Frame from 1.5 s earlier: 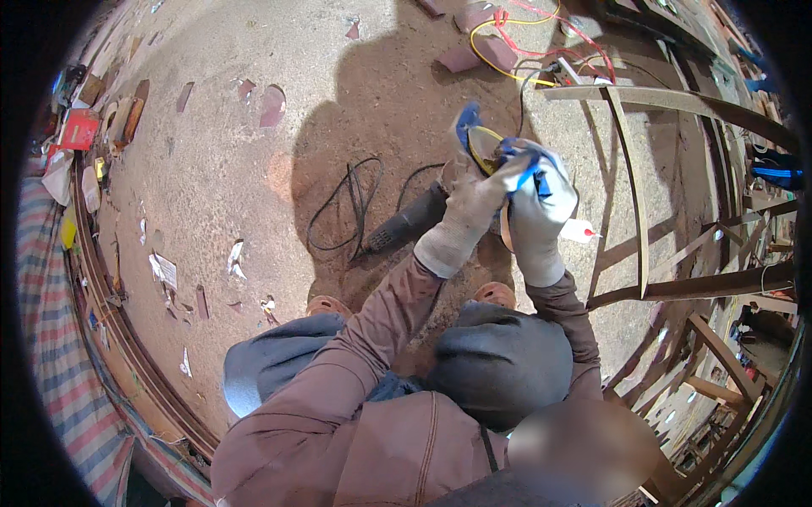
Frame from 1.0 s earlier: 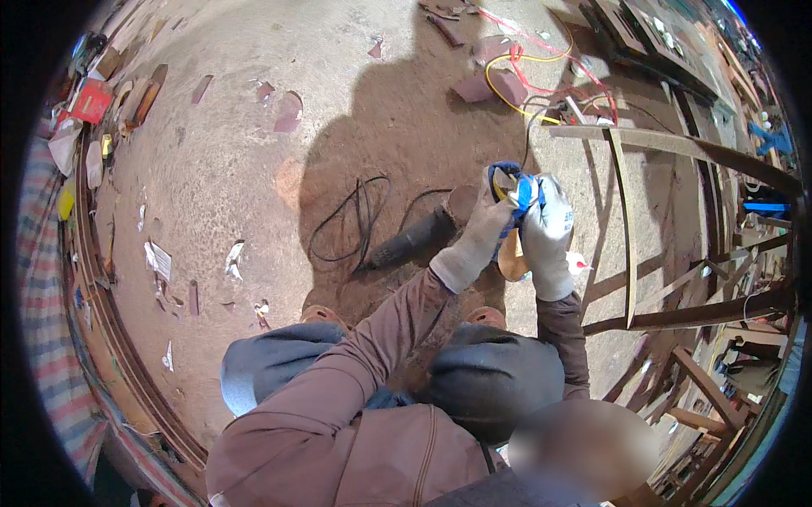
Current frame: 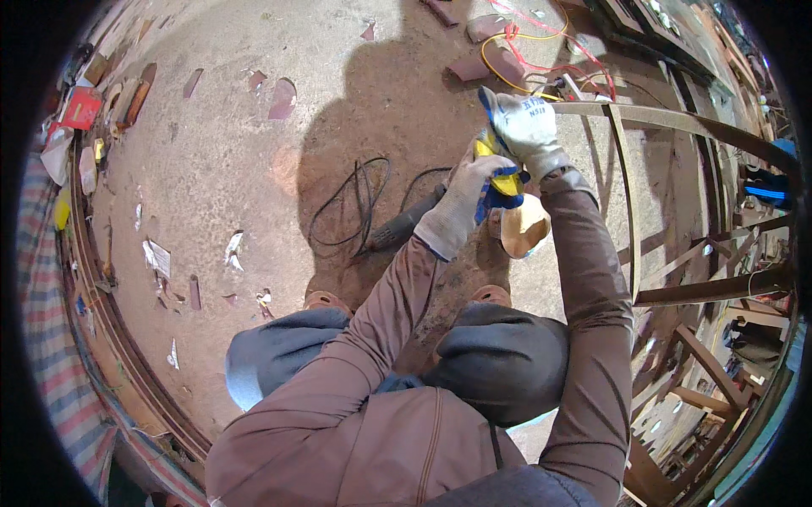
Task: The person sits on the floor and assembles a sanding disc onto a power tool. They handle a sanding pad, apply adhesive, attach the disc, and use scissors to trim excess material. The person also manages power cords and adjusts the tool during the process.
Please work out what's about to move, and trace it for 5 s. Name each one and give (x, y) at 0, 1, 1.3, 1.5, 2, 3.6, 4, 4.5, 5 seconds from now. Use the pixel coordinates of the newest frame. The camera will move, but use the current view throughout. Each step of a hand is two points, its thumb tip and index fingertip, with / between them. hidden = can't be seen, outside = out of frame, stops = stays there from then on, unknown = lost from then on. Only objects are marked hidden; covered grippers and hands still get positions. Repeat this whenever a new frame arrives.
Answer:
yellow and black sanding pad: (500, 175) (495, 169) (488, 168) (481, 166) (457, 162) (475, 90) (427, 168) (375, 144) (387, 133)
worn round sandpaper disc: (488, 134) (487, 137) (472, 138) (466, 133) (446, 125) hidden hidden hidden hidden
rectangular maroon sandpaper sheet: (194, 292) (194, 292) (194, 292) (194, 292) (194, 292) (194, 292) (194, 292) (193, 288) (221, 211)
left hand: (505, 158)/(513, 159) (505, 158)/(495, 130) (498, 161)/(494, 154) (489, 157)/(491, 159) (457, 144)/(458, 136) (381, 104)/(388, 88) (205, 328)/(201, 332) (203, 291)/(191, 288) (230, 211)/(231, 198)
right hand: (482, 104)/(489, 103) (484, 100)/(490, 102) (455, 107)/(469, 118) (439, 97)/(459, 108) (427, 98)/(440, 95) (481, 79)/(475, 93) (426, 156)/(430, 161) (377, 135)/(382, 135) (371, 134)/(381, 120)

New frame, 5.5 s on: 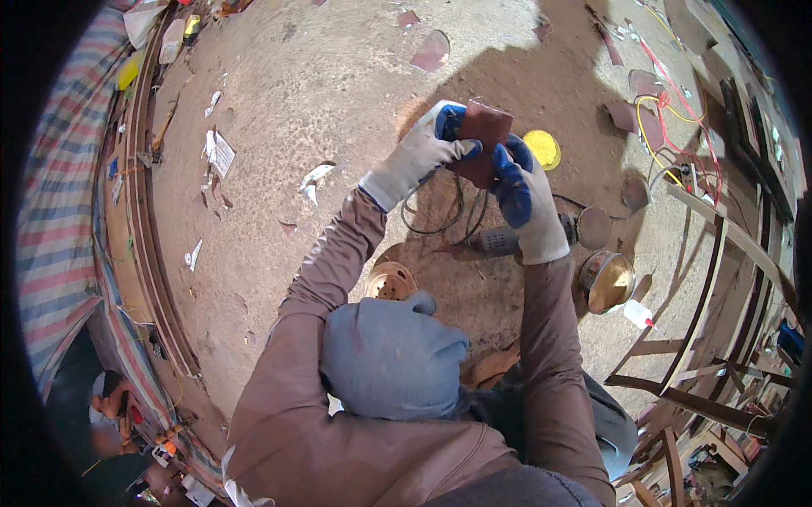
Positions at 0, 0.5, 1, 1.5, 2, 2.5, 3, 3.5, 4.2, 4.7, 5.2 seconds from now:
rectangular maroon sandpaper sheet: (481, 142) (505, 159) (510, 175) (508, 96) (516, 98) (485, 87) (446, 112) (438, 99) (440, 97) (446, 98) (447, 97)
white glue bottle with red nozzle: (637, 313) (637, 313) (637, 313) (637, 313) (642, 321) (654, 323) (591, 172) (576, 175) (570, 162) (588, 179) (576, 186)
left hand: (478, 149)/(477, 117) (487, 151)/(489, 130) (494, 172)/(486, 162) (471, 98)/(476, 84) (492, 89)/(480, 81) (451, 83)/(452, 76) (432, 112)/(423, 105) (417, 100)/(414, 96) (418, 99)/(417, 92) (423, 98)/(422, 91) (426, 98)/(426, 91)
right hand: (497, 147)/(490, 133) (523, 160)/(517, 148) (529, 176)/(536, 179) (653, 296)/(657, 327) (637, 300)/(640, 314) (649, 306)/(654, 313) (585, 182)/(599, 151) (573, 186)/(578, 156) (566, 169)/(574, 143) (586, 189)/(591, 161) (580, 197)/(578, 167)

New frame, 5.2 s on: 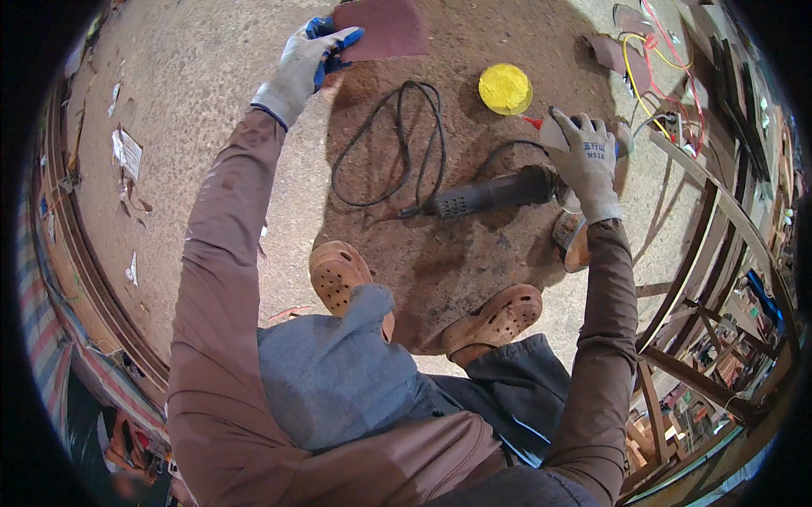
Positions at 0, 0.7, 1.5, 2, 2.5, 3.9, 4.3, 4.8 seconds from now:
yellow and black sanding pad: (505, 89) (505, 89) (505, 89) (505, 89) (505, 89) hidden hidden (525, 79)
rectangular maroon sandpaper sheet: (379, 28) (377, 27) (393, 27) (453, 34) (514, 76) (504, 88) (500, 88) (531, 42)
white glue bottle with red nozzle: (553, 133) (526, 113) (550, 102) (572, 106) (577, 100) stops
left hand: (350, 32)/(350, 24) (349, 32)/(349, 25) (356, 32)/(364, 20) (417, 24)/(418, 17) (494, 61)/(490, 52) (483, 96)/(508, 89) (480, 116)/(500, 95) (507, 68)/(506, 69)
right hand: (557, 146)/(556, 111) (531, 123)/(526, 89) (546, 112)/(555, 81) (557, 112)/(581, 88) (578, 119)/(603, 117) (515, 105)/(531, 120) (516, 103)/(527, 115) (556, 89)/(548, 82)

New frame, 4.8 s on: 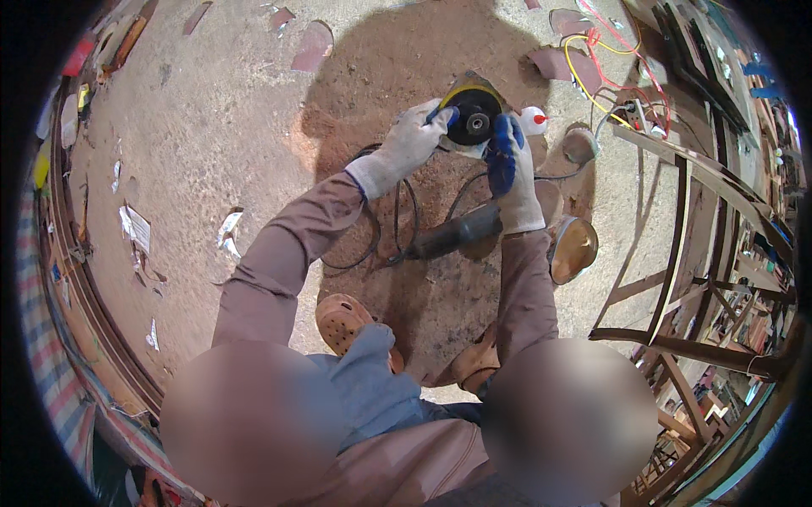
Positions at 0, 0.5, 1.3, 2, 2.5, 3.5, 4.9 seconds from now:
yellow and black sanding pad: (472, 117) (502, 128) (754, 249) (759, 253) (748, 272) (742, 257) (763, 244)
rectangular maroon sandpaper sheet: (472, 80) (488, 67) (684, 103) (714, 164) (703, 181) (686, 169) (696, 127)
left hand: (455, 111)/(457, 111) (476, 106)/(478, 85) (676, 174)/(671, 91) (678, 172)/(682, 130) (679, 211)/(697, 165) (662, 190)/(674, 145) (687, 184)/(675, 127)
right hand: (503, 118)/(498, 112) (523, 114)/(515, 102) (663, 164)/(670, 116) (689, 210)/(709, 178) (694, 205)/(696, 175) (675, 191)/(669, 167) (741, 459)/(741, 462)

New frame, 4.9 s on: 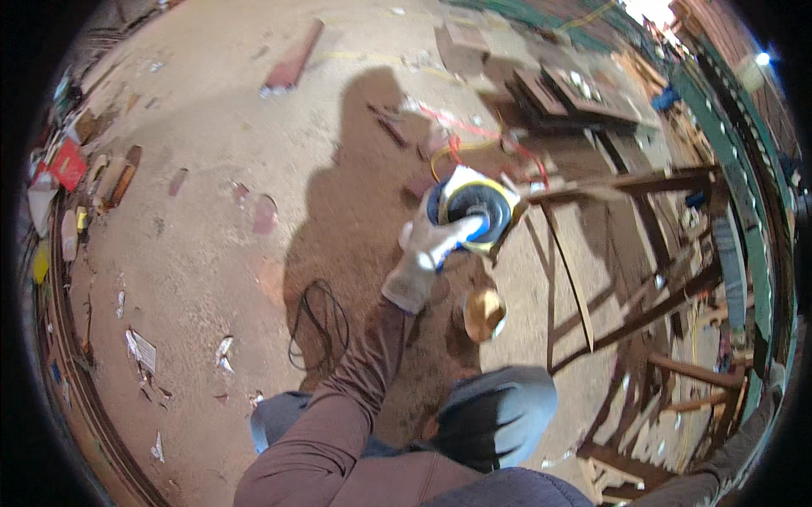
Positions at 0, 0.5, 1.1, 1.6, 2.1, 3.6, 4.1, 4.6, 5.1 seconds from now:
yellow and black sanding pad: (478, 212) (427, 196) (436, 196) (467, 237) (473, 240) (454, 263) (455, 267) (456, 275) (454, 280)
rectangular maroon sandpaper sheet: (469, 179) (427, 166) (453, 161) (486, 197) (486, 199) (446, 219) (446, 224) (453, 232) (458, 237)
red-handled scissors: hidden hidden (768, 348) (526, 285) (522, 284) (513, 291) (513, 288) (515, 296) (517, 300)
left hand: (475, 218)/(461, 188) (404, 188)/(433, 180) (428, 204)/(439, 191) (464, 243)/(468, 211) (472, 249)/(475, 212) (454, 290)/(468, 230) (454, 299)/(469, 238) (458, 308)/(474, 252) (451, 317)/(472, 266)

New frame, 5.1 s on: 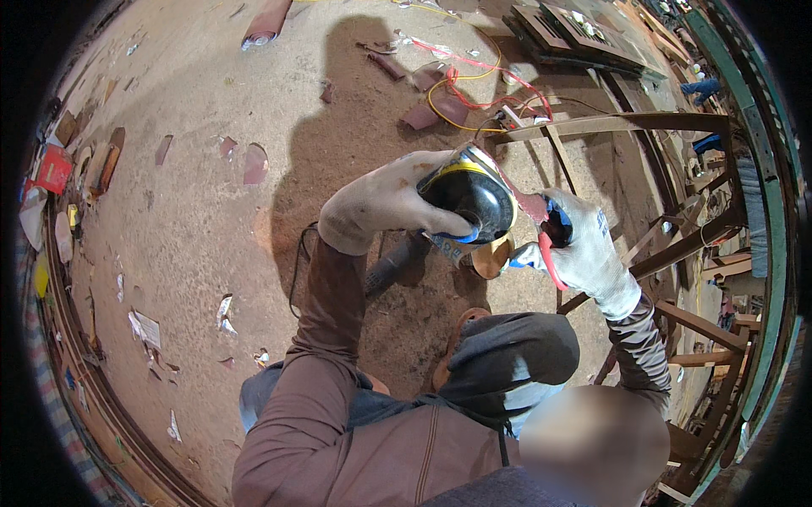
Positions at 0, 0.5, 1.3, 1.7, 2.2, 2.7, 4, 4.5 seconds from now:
yellow and black sanding pad: (469, 203) (488, 210) (504, 175) (499, 177) (485, 173) (477, 181) (483, 211) (478, 209)
rectangular maroon sandpaper sheet: (473, 155) (499, 158) (475, 135) (474, 134) (460, 131) (457, 141) (468, 168) (470, 159)
red-handled scissors: (539, 228) (553, 233) (561, 213) (559, 210) (551, 210) (550, 217) (544, 232) (545, 223)
left hand: (468, 245)/(489, 188) (455, 194)/(481, 154) (513, 189)/(511, 153) (510, 193)/(509, 155) (496, 203)/(501, 162) (495, 221)/(502, 163) (472, 244)/(495, 189) (460, 219)/(480, 163)
right hand: (533, 241)/(538, 206) (526, 253)/(535, 212) (528, 235)/(549, 187) (530, 222)/(554, 181) (520, 239)/(549, 185) (522, 236)/(546, 195) (532, 241)/(535, 203) (529, 232)/(541, 208)

